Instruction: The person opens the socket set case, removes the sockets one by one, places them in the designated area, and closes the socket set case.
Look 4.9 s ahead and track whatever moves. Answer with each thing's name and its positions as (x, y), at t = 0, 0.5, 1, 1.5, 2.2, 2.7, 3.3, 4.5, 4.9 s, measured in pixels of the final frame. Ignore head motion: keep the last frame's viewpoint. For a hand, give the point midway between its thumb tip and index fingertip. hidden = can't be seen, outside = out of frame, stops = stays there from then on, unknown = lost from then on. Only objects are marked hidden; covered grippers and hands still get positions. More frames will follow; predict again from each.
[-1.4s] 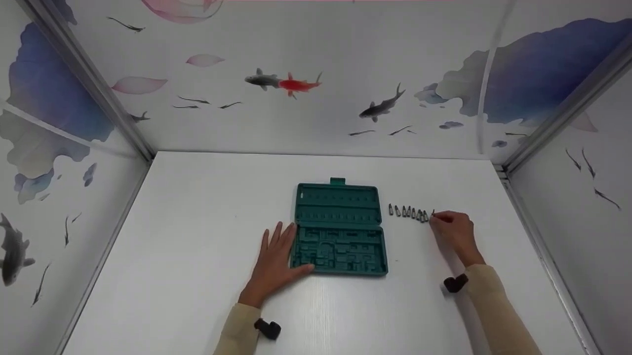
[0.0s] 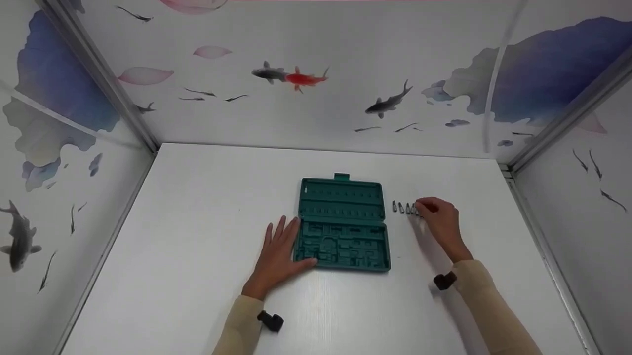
small metal bit socket: (306, 189) (306, 189) (306, 189) (306, 189) (306, 189) (308, 188) (308, 185) (330, 191) (347, 202)
right hand: (418, 203) (374, 205) (347, 204) (324, 199) (312, 190) (312, 190) (312, 190) (334, 194) (351, 204)

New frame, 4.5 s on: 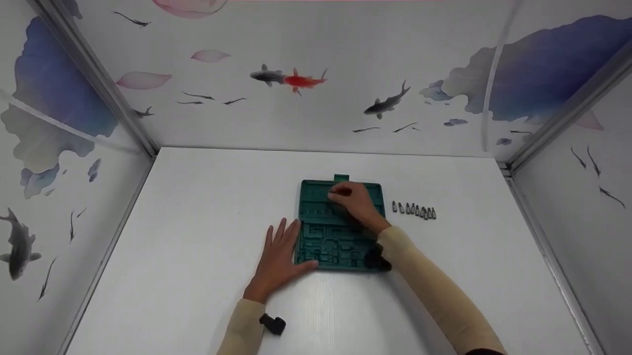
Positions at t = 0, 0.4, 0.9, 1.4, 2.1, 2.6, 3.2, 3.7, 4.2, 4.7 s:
small metal bit socket: (330, 192) (348, 203) (367, 208) (386, 212) (418, 209) (439, 211) stops
right hand: (334, 195) (351, 205) (371, 212) (390, 214) (423, 212) (442, 212) (443, 216) (443, 216) (442, 214) (414, 204)

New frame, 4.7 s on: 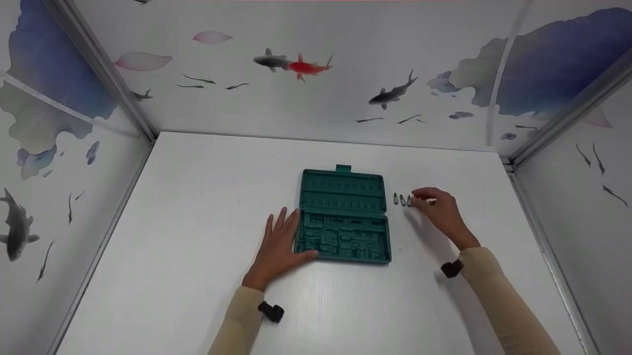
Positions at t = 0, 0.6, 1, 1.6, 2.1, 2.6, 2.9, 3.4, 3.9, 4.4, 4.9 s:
green plastic socket set case: (344, 215) (344, 215) (344, 215) (344, 215) (344, 216) (345, 212) (345, 212) (346, 217) (345, 225) (345, 229) (345, 230)
right hand: (416, 197) (392, 194) (386, 188) (385, 181) (385, 180) (391, 173) (395, 172) (401, 183) (402, 199) (400, 210) (399, 221)

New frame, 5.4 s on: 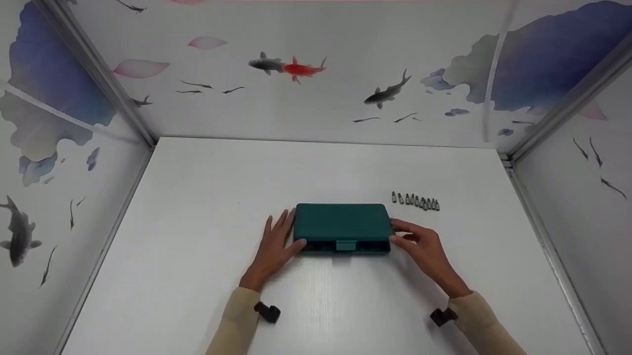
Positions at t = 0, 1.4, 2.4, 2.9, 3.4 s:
right hand: (394, 229) (390, 243) (354, 248) (348, 245) (347, 245)

